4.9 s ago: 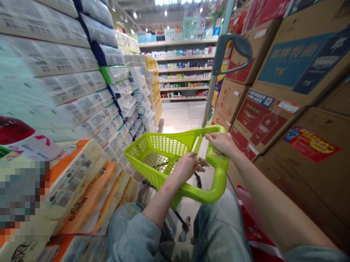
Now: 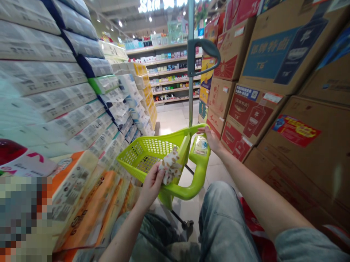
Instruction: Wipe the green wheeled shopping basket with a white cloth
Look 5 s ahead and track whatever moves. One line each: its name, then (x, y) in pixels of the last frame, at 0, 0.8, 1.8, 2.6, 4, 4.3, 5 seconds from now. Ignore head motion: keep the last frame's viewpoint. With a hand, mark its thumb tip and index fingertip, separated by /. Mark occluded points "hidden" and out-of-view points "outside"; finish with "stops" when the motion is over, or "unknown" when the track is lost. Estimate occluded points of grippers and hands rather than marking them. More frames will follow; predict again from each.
green wheeled shopping basket: hidden (165, 159) (168, 158) (170, 153) (169, 149) stops
white patterned cloth: (171, 166) (183, 190) (206, 195) (206, 171) (184, 162) (184, 159) (176, 162)
left hand: (163, 172)/(167, 166) (193, 196)/(180, 177) (215, 187)/(199, 186) (213, 165)/(201, 165) (190, 165)/(184, 152) (190, 167)/(185, 150) (179, 161)/(176, 156)

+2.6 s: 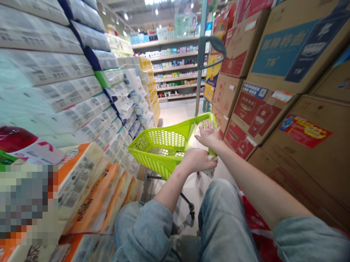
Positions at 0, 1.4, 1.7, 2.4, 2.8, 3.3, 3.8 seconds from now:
white patterned cloth: (209, 167) (188, 158) (188, 155) (179, 158) (179, 158) (182, 156) (186, 155)
left hand: (217, 162)/(204, 161) (194, 161)/(188, 148) (194, 162)/(188, 146) (183, 156)/(180, 152) (184, 158)/(179, 155) (183, 157)/(183, 149) (187, 159)/(187, 146)

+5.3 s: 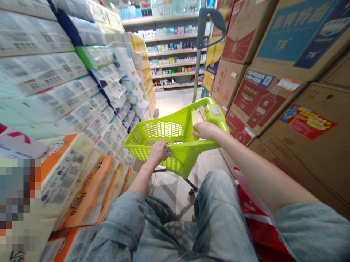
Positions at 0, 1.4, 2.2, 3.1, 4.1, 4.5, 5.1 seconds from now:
white patterned cloth: (167, 151) (176, 150) (165, 151) (171, 147) (165, 153) (181, 145) (194, 156)
left hand: (167, 147)/(168, 145) (175, 148)/(177, 145) (164, 147)/(164, 145) (169, 144)/(169, 144) (163, 150)/(163, 146) (177, 150)/(179, 143) (191, 158)/(192, 154)
right hand: (192, 133)/(195, 131) (195, 129)/(195, 126) (192, 130)/(194, 127) (192, 127)/(194, 126) (198, 128)/(198, 126) (196, 131)/(197, 127) (194, 132)/(197, 130)

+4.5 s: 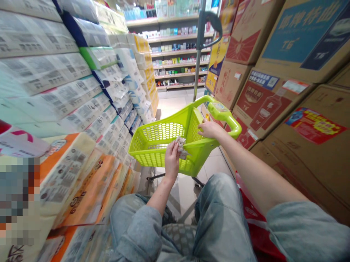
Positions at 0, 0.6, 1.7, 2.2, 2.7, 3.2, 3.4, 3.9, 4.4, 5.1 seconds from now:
green wheeled shopping basket: (182, 137) (179, 136) (175, 138) (175, 136) (175, 136) (175, 136) (175, 137) stops
white patterned cloth: (181, 146) (194, 158) (196, 156) (192, 163) (195, 156) (187, 158) (176, 155) (178, 150) (155, 152) (150, 155)
left hand: (178, 152)/(179, 144) (191, 160)/(193, 156) (196, 157)/(195, 154) (195, 165)/(191, 160) (197, 161)/(194, 159) (185, 165)/(185, 161) (177, 159)/(174, 154) (177, 148)/(178, 144) (153, 150)/(154, 147) (147, 152)/(148, 152)
right hand: (198, 132)/(199, 129) (195, 133)/(199, 131) (190, 133)/(194, 131) (190, 132)/(194, 130) (190, 132)/(194, 130) (190, 132)/(194, 130) (190, 133)/(194, 130) (190, 133)/(194, 132) (190, 133)/(193, 132) (194, 131)/(196, 130)

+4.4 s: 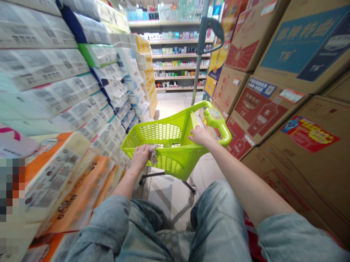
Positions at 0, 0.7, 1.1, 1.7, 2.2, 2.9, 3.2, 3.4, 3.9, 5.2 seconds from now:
green wheeled shopping basket: (174, 140) (175, 141) (179, 141) (184, 142) (183, 143) (181, 142) stops
white patterned cloth: (153, 154) (147, 158) (155, 160) (168, 162) (147, 166) (156, 166) (153, 165) (154, 167) (163, 167) (164, 166)
left hand: (150, 152)/(152, 149) (144, 154)/(145, 154) (153, 157)/(152, 157) (164, 162)/(165, 159) (143, 169)/(143, 161) (160, 163)/(152, 165) (155, 164)/(151, 164) (156, 165)/(154, 166) (163, 163)/(156, 165) (163, 165)/(164, 166)
right hand: (189, 136)/(192, 136) (193, 135)/(195, 133) (197, 128)/(198, 130) (193, 140)/(197, 143) (192, 141)/(195, 143) (186, 141)/(191, 144) (183, 141)/(188, 145) stops

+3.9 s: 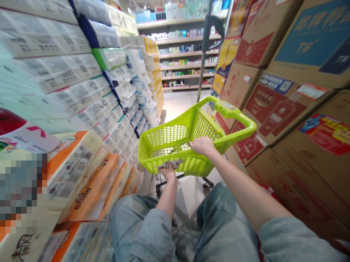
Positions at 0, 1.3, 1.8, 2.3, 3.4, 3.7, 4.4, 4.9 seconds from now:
white patterned cloth: (170, 165) (171, 165) (186, 165) (184, 168) (159, 169) (159, 167) (160, 169) (178, 160)
left hand: (169, 162)/(163, 163) (170, 164)/(171, 164) (185, 163)/(183, 164) (182, 164)/(181, 166) (157, 168)/(159, 168) (157, 166)/(159, 167) (160, 167)/(162, 170) (176, 161)/(177, 155)

